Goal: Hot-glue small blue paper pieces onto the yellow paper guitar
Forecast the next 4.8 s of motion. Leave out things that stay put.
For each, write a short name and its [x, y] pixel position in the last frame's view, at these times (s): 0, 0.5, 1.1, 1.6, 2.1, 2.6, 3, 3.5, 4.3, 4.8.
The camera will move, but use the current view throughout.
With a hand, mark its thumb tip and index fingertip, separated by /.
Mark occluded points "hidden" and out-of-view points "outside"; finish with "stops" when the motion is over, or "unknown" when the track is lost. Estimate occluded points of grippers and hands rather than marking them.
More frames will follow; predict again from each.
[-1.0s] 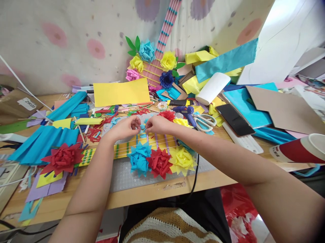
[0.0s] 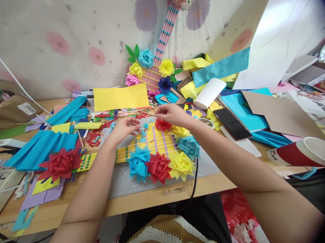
dark blue hot glue gun: [188, 113] [183, 115] [188, 100] [162, 116] [160, 116] [161, 114] [165, 112] [187, 109] [185, 114] [184, 116]
small blue paper piece: [142, 126] [143, 125] [143, 126] [143, 127] [143, 128] [144, 127] [146, 126] [142, 121] [149, 126] [150, 126]
left hand: [145, 126]/[139, 124] [144, 123]/[140, 123] [144, 125]/[139, 125] [145, 128]/[138, 123] [143, 129]/[138, 123] [143, 129]/[139, 123] [145, 124]/[137, 119] [142, 118]/[135, 115] [146, 128]/[150, 116] [147, 130]/[151, 112]
right hand: [155, 116]/[155, 117] [185, 121]/[186, 118] [184, 107]/[182, 110] [160, 124]/[164, 123] [158, 124]/[161, 122] [158, 123]/[160, 119] [161, 120]/[168, 120] [182, 114]/[185, 118] [165, 120]/[167, 110] [152, 127]/[150, 117]

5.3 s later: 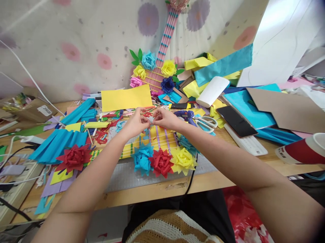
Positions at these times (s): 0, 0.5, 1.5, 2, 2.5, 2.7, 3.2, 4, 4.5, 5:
left hand: [152, 125]/[148, 113] [150, 124]/[151, 110] [149, 125]/[150, 124] [149, 125]/[149, 124] [149, 125]/[150, 120] [150, 125]/[151, 121] [149, 125]/[150, 124] [149, 123]/[149, 122] [142, 120]/[140, 119] [136, 116]/[134, 114]
right hand: [152, 123]/[154, 117] [155, 122]/[155, 123] [154, 118]/[157, 117] [149, 120]/[156, 117] [151, 121]/[154, 118] [150, 121]/[153, 119] [154, 121]/[154, 120] [153, 124]/[152, 123] stops

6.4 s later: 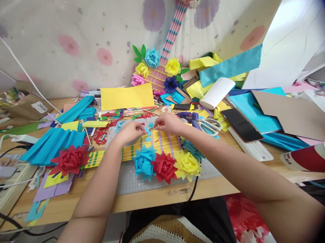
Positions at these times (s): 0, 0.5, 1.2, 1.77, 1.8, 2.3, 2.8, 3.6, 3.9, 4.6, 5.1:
left hand: [147, 133]/[143, 134] [149, 133]/[146, 135] [146, 135]/[146, 128] [152, 131]/[149, 130] [152, 131]/[149, 130] [152, 127]/[148, 131] [149, 130]/[145, 126] stops
right hand: [156, 128]/[155, 128] [154, 130]/[153, 129] [151, 133]/[151, 133] [151, 127]/[152, 128] [151, 127]/[151, 128] [150, 130]/[149, 126] [150, 129]/[150, 126] [151, 129]/[149, 124] stops

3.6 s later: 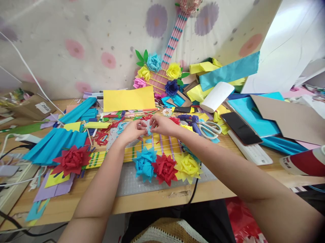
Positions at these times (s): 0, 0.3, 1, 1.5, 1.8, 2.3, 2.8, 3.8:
dark blue hot glue gun: [190, 119] [190, 119] [190, 119] [190, 119] [190, 119] [190, 119] [190, 120] [169, 117]
left hand: [148, 132]/[146, 127] [147, 133]/[146, 128] [148, 132]/[147, 128] [148, 132]/[147, 127] [151, 131]/[148, 130] [148, 127]/[146, 127] stops
right hand: [152, 131]/[150, 126] [155, 127]/[153, 123] [153, 127]/[152, 124] [152, 128]/[152, 125] [153, 128]/[152, 125] [205, 108]/[208, 105] [187, 127]/[189, 128] [165, 125]/[169, 124]

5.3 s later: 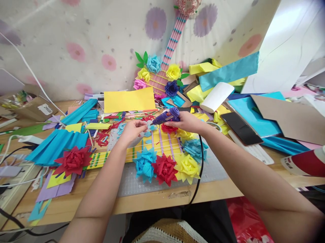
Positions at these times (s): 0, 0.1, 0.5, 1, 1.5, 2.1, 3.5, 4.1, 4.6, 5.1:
dark blue hot glue gun: [168, 117] [168, 116] [192, 103] [190, 118] stops
small blue paper piece: [149, 128] [149, 127] [149, 125] [149, 124] [153, 124] [149, 118] [154, 126] stops
left hand: [148, 127]/[146, 127] [149, 127]/[147, 127] [151, 123]/[147, 124] [151, 123]/[146, 123] [151, 128]/[150, 116] [149, 121]/[150, 114] [151, 129]/[153, 129] stops
right hand: [164, 124]/[167, 122] [165, 123]/[167, 121] [185, 109]/[188, 115] [184, 122]/[189, 125] [160, 125]/[158, 119] [162, 122]/[160, 118] [155, 123]/[156, 120] [158, 125]/[154, 121] [158, 127]/[153, 124] [157, 127]/[151, 123]

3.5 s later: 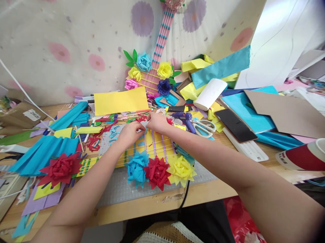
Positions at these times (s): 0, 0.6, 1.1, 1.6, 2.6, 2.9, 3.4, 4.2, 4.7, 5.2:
dark blue hot glue gun: [183, 117] [183, 117] [183, 117] [183, 117] [183, 117] [183, 117] [183, 117] [183, 117] [183, 118] [179, 108]
left hand: [143, 131]/[146, 131] [142, 131]/[145, 132] [142, 131]/[145, 131] [141, 131]/[144, 131] [121, 121]/[121, 120] [139, 133]/[138, 134] [140, 137]/[138, 135] [139, 129]/[135, 129] [143, 126]/[137, 127] [143, 127]/[139, 129]
right hand: [148, 124]/[148, 121] [150, 126]/[146, 123] [151, 128]/[146, 125] [149, 129]/[143, 125] [160, 117]/[161, 116] [170, 117]/[166, 117] [167, 119]/[168, 119] [189, 103]/[191, 104] [178, 123]/[183, 125] [174, 115]/[179, 115]

